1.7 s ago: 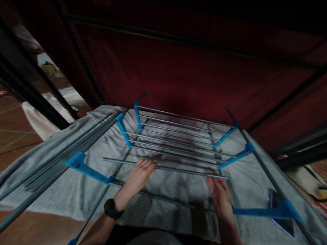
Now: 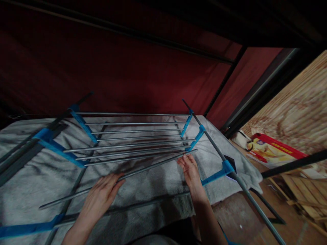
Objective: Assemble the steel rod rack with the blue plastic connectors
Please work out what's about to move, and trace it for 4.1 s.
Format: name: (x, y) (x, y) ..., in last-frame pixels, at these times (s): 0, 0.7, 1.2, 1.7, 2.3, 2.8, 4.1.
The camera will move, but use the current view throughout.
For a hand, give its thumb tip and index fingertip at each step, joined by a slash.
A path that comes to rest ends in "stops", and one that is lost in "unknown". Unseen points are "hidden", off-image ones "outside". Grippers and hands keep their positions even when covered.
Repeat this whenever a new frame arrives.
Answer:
steel rod: (128, 175) (129, 172) (129, 169) (129, 164) (133, 158) (134, 157) (135, 154)
left hand: (122, 183)/(123, 178) (123, 181)/(125, 175) (126, 177)/(127, 168) (128, 170)/(128, 165) (130, 162)/(131, 158) (132, 161)/(132, 156) (133, 158)/(134, 154)
right hand: (185, 156)/(186, 158) (185, 152)/(185, 152) (185, 146)/(186, 150) (184, 143)/(185, 145) (185, 139)/(186, 142) (185, 138)/(186, 139) (184, 145)/(184, 143)

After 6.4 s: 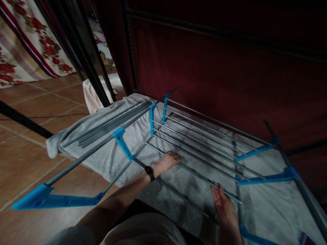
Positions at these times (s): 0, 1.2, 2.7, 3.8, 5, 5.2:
steel rod: (188, 169) (185, 168) (186, 166) (190, 144) (194, 136) (205, 140)
left hand: (177, 163)/(178, 164) (176, 164)/(177, 163) (175, 162)/(175, 160) (185, 147)/(185, 142) (191, 138)/(193, 134) (192, 137)/(193, 135)
right hand: (217, 198)/(218, 189) (219, 188)/(220, 193) unknown

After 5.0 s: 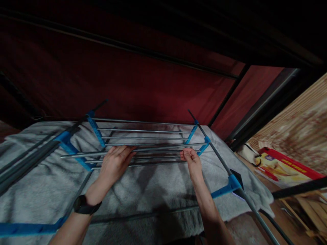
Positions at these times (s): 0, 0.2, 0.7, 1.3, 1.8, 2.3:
steel rod: (137, 150) (149, 149) (151, 147) (151, 146) (154, 147) (154, 146)
left hand: (135, 153)/(137, 148) (135, 152)/(138, 148) (136, 151)/(138, 147) (131, 152)/(135, 144) (68, 158)/(61, 158) (56, 145)/(66, 140)
right hand: (186, 151)/(184, 151) (183, 153)/(181, 151) (171, 151)/(169, 142) (165, 150)/(159, 144) stops

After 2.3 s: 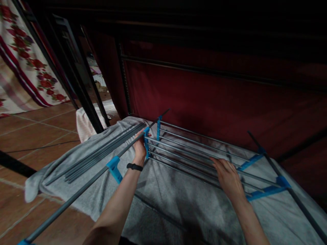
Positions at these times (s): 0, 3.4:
left hand: (142, 133)/(146, 131) (138, 127)/(144, 135)

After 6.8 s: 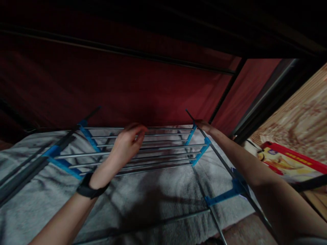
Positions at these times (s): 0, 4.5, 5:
steel rod: (139, 149) (139, 150) (147, 148)
left hand: (144, 134)/(148, 134) (177, 146)/(179, 139) (141, 155)/(141, 149)

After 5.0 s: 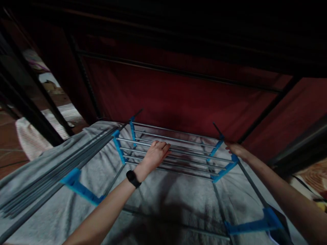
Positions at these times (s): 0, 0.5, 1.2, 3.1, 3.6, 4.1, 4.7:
steel rod: (174, 149) (172, 149) (171, 149) (174, 140) (175, 138) stops
steel rack frame with blue connectors: (172, 152) (171, 153) (171, 153) (173, 144) stops
steel rod: (166, 223) (166, 223) (166, 223) (167, 208) (165, 208) (175, 208) (170, 208)
left hand: (171, 153)/(171, 148) (168, 152)/(164, 152) (116, 139)/(111, 140) (124, 130)/(124, 130) (132, 135)/(131, 128) (165, 210)/(169, 203) (157, 211)/(165, 207)
right hand: (222, 141)/(223, 144) (227, 151)/(226, 152) (225, 151)/(225, 155) (225, 146)/(226, 147) unknown

